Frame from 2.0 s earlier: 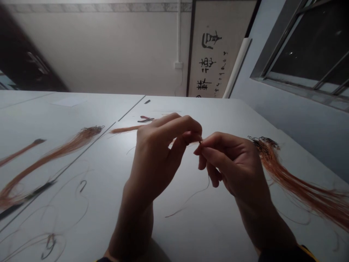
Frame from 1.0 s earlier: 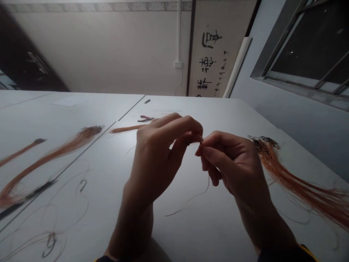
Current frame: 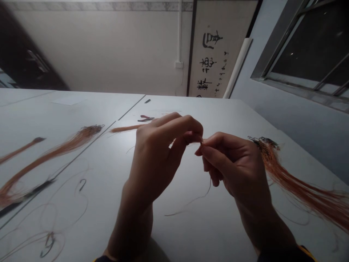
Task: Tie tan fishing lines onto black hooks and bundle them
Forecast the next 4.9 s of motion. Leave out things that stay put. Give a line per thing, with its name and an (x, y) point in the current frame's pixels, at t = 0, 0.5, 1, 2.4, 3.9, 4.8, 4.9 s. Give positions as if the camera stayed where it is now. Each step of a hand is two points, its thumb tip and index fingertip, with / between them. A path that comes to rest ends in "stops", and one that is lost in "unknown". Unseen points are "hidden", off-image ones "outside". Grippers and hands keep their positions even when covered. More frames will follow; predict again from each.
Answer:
black hook with tan line: (201, 143) (202, 144) (202, 145) (202, 146) (201, 122) (210, 134) (213, 130)
left hand: (193, 133)/(200, 142) (191, 133)/(200, 144) (189, 132)/(201, 146) (196, 130)/(200, 145) (210, 130)/(205, 118) (210, 139)/(212, 133) (211, 139)/(217, 122)
right hand: (201, 149)/(200, 158) (200, 150)/(201, 159) (202, 152)/(203, 160) (201, 150)/(206, 161) (201, 135)/(201, 145) (208, 136)/(213, 144) (210, 134)/(216, 144)

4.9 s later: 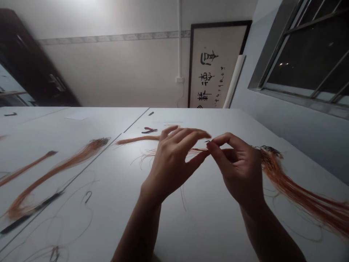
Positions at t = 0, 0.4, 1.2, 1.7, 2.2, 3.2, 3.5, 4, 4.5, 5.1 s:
black hook with tan line: (209, 143) (216, 131) (216, 148) (216, 149) hidden hidden hidden hidden hidden hidden
black hook with tan line: hidden hidden hidden hidden hidden hidden hidden hidden (243, 147) (201, 139)
thin bundle of tan lines with black hooks: (195, 151) (195, 151) (195, 151) (191, 149) (196, 150) (192, 152) (196, 152) (183, 153) stops
left hand: (208, 150)/(211, 136) (172, 137)/(179, 122) (163, 146)/(160, 142) (184, 152)/(182, 145) (184, 154)/(181, 147) (163, 157)/(159, 153) unknown
right hand: (206, 146)/(212, 155) (221, 124)/(222, 128) (215, 144)/(215, 144) (216, 143)/(216, 143) (201, 142)/(202, 139) (197, 145)/(198, 141) (198, 142)/(199, 139) (238, 134)/(240, 132) (237, 133)/(239, 132) (203, 133)/(205, 137)

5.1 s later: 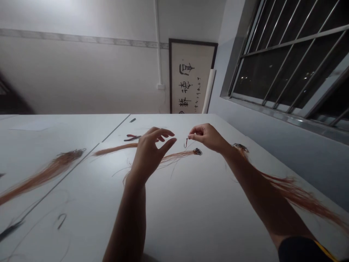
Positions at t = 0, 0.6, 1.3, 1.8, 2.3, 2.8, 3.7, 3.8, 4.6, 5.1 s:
black hook with tan line: (187, 142) (173, 143) (169, 145) (171, 143) (169, 141) (170, 143) (170, 147) (169, 146) (173, 147) (175, 147)
left hand: (177, 141)/(175, 137) (171, 144)/(170, 143) (165, 139)/(167, 144) (168, 139)/(173, 135) (172, 141)/(172, 131) (173, 142)/(171, 132) (173, 141)/(172, 135) (172, 141)/(171, 135) (175, 142)/(173, 136) (177, 143)/(174, 134)
right hand: (188, 136)/(190, 140) (173, 137)/(175, 140) (171, 141)/(171, 149) (173, 145)/(174, 153) (170, 151)/(169, 154) (176, 145)/(168, 157) (171, 150)/(168, 157) (172, 147)/(167, 159) (174, 152)/(172, 163) (177, 153)/(174, 163)

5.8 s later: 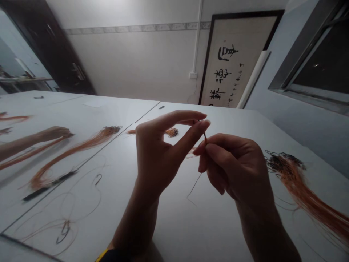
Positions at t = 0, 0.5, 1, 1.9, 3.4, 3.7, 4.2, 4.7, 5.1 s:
left hand: (211, 126)/(206, 117) (210, 125)/(210, 112) (210, 129)/(210, 114) (210, 127)/(214, 114) (212, 129)/(215, 117) stops
right hand: (203, 146)/(196, 154) (202, 147)/(193, 150) (204, 148)/(197, 154) (206, 149)/(202, 159) (208, 149)/(206, 163) (207, 147)/(207, 161) (207, 148)/(206, 163) (207, 148)/(207, 162) (206, 145)/(204, 160)

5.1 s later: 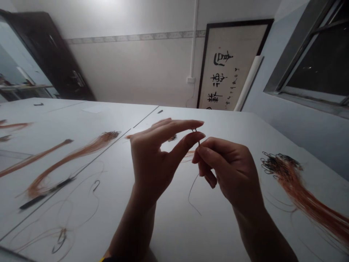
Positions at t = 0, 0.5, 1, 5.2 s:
right hand: (198, 150)/(196, 164) (200, 148)/(197, 165) (201, 146)/(201, 165) (239, 117)/(242, 123)

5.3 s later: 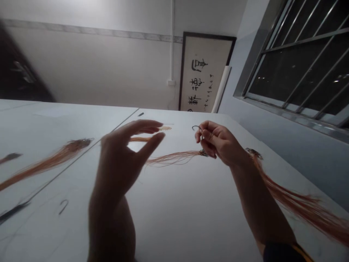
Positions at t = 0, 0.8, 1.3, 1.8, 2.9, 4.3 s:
black hook with tan line: (198, 128) (172, 146) (172, 148) (169, 147) (170, 146) (176, 143)
left hand: (164, 136)/(161, 126) (170, 139)/(169, 144) (173, 141)/(172, 145) (171, 137)/(171, 141) (170, 136)/(171, 139) (174, 140)/(176, 135)
right hand: (201, 129)/(204, 135) (173, 147)/(171, 155) (176, 147)/(169, 165) (171, 156)/(170, 166) (172, 158)/(169, 168) (177, 155)/(176, 166)

